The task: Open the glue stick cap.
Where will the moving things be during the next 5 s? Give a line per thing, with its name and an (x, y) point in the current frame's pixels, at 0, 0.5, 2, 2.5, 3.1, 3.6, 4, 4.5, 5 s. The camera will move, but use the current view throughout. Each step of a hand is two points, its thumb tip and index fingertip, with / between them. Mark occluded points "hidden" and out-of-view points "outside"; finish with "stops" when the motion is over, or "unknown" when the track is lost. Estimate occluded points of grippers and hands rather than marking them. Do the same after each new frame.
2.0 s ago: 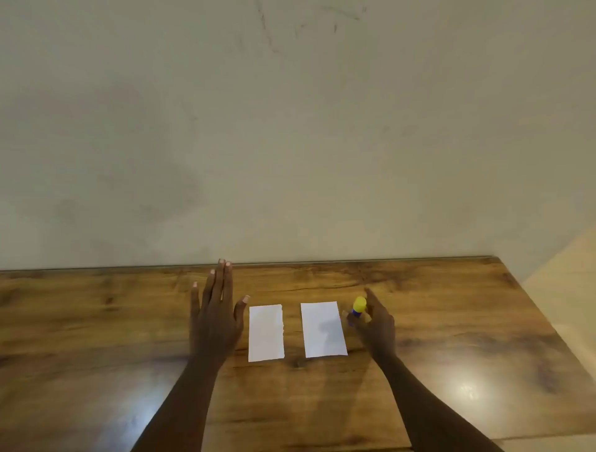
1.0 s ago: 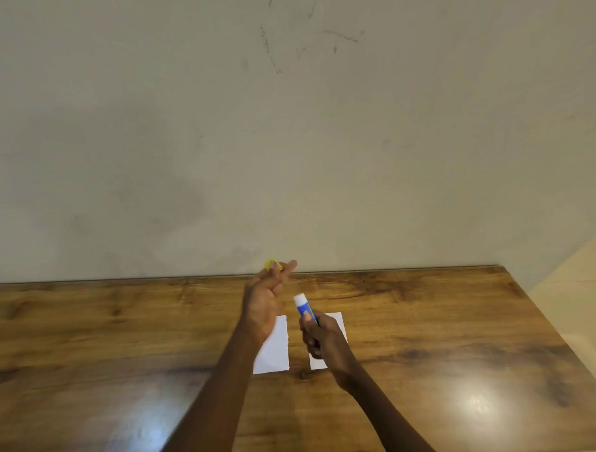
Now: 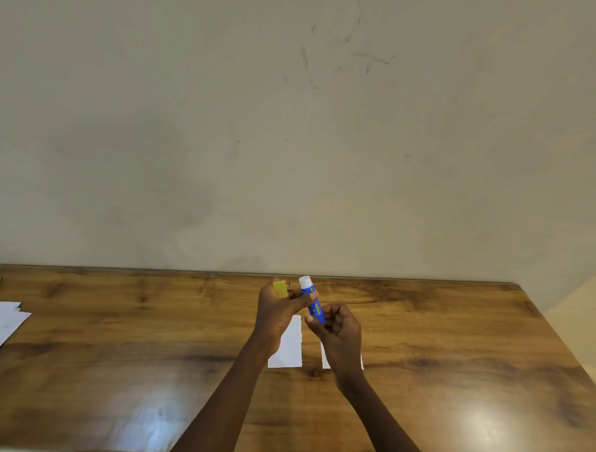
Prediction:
blue glue stick: (312, 300) (308, 298) (348, 133) (380, 50) (372, 36) (361, 53) (360, 56) (357, 68) (360, 59)
yellow glue cap: (280, 289) (277, 286) (301, 112) (318, 14) outside (299, 17) (299, 19) (297, 37) (299, 31)
left hand: (313, 294)/(300, 290) (309, 289)/(296, 290) (349, 125)/(309, 126) (382, 29)/(328, 32) (375, 8)/(325, 10) (362, 25)/(324, 30) (361, 27)/(321, 32) (356, 42)/(320, 51) (357, 39)/(321, 42)
right hand: (307, 316)/(319, 309) (311, 313)/(325, 299) (348, 162)/(373, 150) (373, 93)/(386, 76) (389, 85)/(408, 59) (381, 82)/(388, 58) (373, 98)/(374, 74) (365, 97)/(381, 67) (366, 93)/(393, 66)

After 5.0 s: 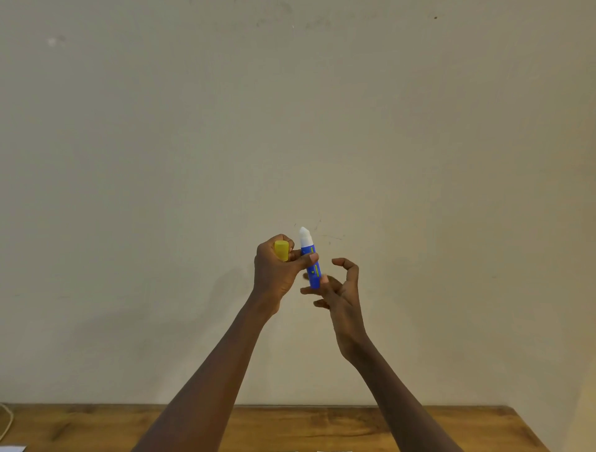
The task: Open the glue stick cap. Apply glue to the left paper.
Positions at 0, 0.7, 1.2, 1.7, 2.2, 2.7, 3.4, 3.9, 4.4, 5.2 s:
blue glue stick: (311, 259) (310, 259) (304, 271) (298, 295) (290, 379) outside (285, 443) outside outside (306, 443)
yellow glue cap: (281, 250) (282, 250) (277, 263) (273, 291) (268, 375) outside outside stops
left hand: (310, 248)/(291, 257) (311, 248)/(290, 258) (305, 262)/(286, 270) (300, 297)/(282, 299) (290, 383)/(274, 383) outside outside stops
right hand: (316, 274)/(328, 260) (316, 277)/(325, 266) (314, 284)/(319, 266) (293, 317)/(310, 282) (284, 397)/(281, 373) outside (284, 439)/(278, 433) outside outside (294, 437)/(302, 427)

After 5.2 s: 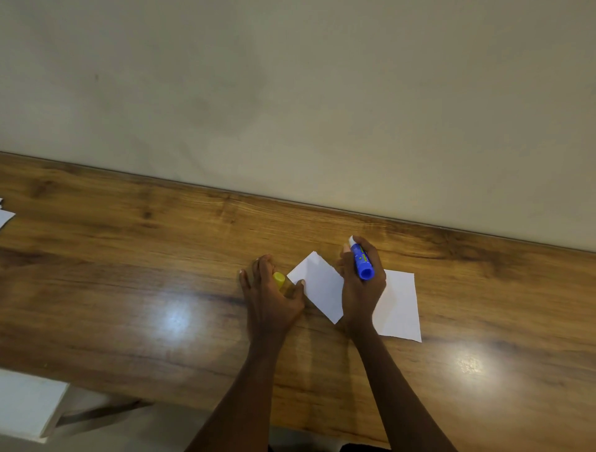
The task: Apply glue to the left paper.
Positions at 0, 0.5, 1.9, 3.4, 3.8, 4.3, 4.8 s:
blue glue stick: (360, 259) (318, 266) (332, 257) (316, 263) (312, 264) (327, 261) (334, 269)
narrow white paper with torn edge: (321, 285) (306, 271) (305, 270) (302, 274) (301, 274) (305, 271) (308, 272)
right hand: (345, 251)/(356, 241) (309, 281)/(305, 253) (317, 252)/(326, 249) (302, 257)/(306, 250) (299, 261)/(303, 254) (315, 254)/(324, 248) (318, 263)/(332, 250)

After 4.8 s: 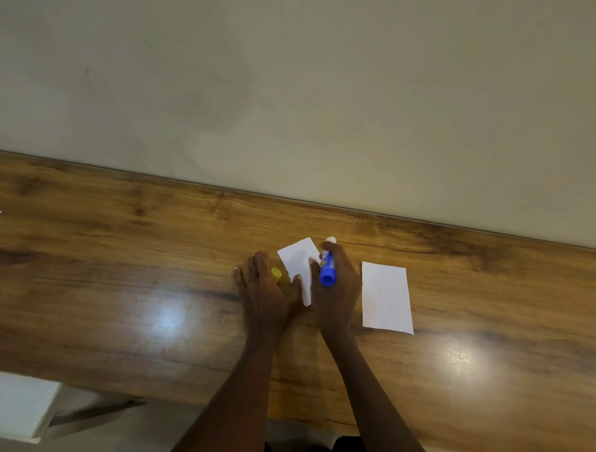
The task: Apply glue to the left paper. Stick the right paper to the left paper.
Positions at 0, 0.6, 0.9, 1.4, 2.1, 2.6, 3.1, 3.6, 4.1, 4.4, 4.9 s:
blue glue stick: (329, 264) (316, 262) (311, 266) (307, 271) (331, 262) (344, 258) (346, 242) (334, 230) (506, 277) (538, 314) (526, 320)
yellow glue cap: (276, 273) (275, 273) (275, 273) (275, 274) (275, 275) (276, 274) (275, 274) (269, 276) (368, 271) (473, 312) (467, 319)
left hand: (298, 274)/(265, 252) (295, 274)/(267, 255) (297, 272)/(266, 254) (294, 278)/(265, 253) (297, 276)/(265, 254) (297, 276)/(265, 253) (297, 275)/(267, 254) (286, 266)/(265, 256) (401, 268)/(383, 244) (497, 315)/(483, 284) (496, 337)/(476, 285)
right hand: (313, 258)/(326, 245) (313, 281)/(300, 254) (295, 261)/(299, 252) (291, 268)/(295, 263) (318, 257)/(334, 248) (329, 253)/(344, 242) (324, 259)/(336, 231) (316, 270)/(321, 232) (476, 282)/(524, 254) (500, 318)/(552, 287) (500, 326)/(536, 296)

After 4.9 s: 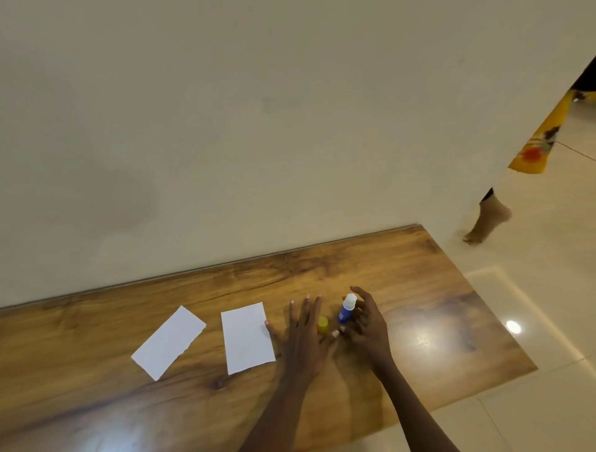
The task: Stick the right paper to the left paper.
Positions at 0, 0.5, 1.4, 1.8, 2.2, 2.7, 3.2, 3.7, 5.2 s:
yellow glue cap: (322, 324) (309, 321) stops
narrow white paper with torn edge: (169, 342) (169, 342) (174, 340) (160, 341) (153, 340) hidden hidden hidden hidden
wider white paper: (248, 337) (243, 338) (231, 312) (198, 326) (193, 327) (191, 328) (182, 331) (183, 326) (186, 338)
left hand: (341, 330)/(318, 292) (229, 330)/(219, 308) (141, 381)/(133, 365) (145, 366)/(129, 342) (145, 365)/(128, 341) (146, 363)/(128, 341) (149, 366)/(132, 341) (160, 357)/(139, 342) (157, 357)/(135, 338)
right hand: (341, 320)/(353, 286) (254, 329)/(266, 315) (228, 300)/(229, 292) (185, 313)/(180, 309) (177, 315)/(172, 314) (178, 319)/(167, 314) (182, 322)/(155, 311) (168, 342)/(159, 322) (184, 324)/(190, 316)

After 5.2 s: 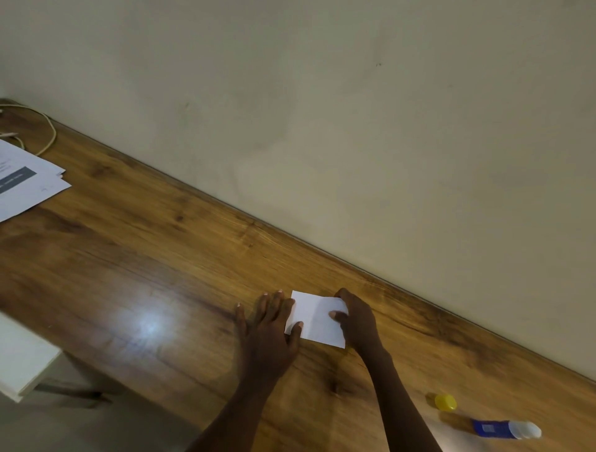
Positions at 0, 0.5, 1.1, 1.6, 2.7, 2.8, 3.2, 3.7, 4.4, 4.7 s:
wider white paper: (318, 319) (319, 322) (336, 333) (334, 346) hidden hidden hidden hidden (345, 368) (342, 372)
left hand: (300, 320)/(288, 290) (302, 321)/(292, 297) (305, 321)/(293, 295) (312, 329)/(292, 292) unknown
right hand: (327, 308)/(332, 303) (343, 309)/(338, 305) (363, 330)/(368, 320) (344, 351)/(358, 359) unknown

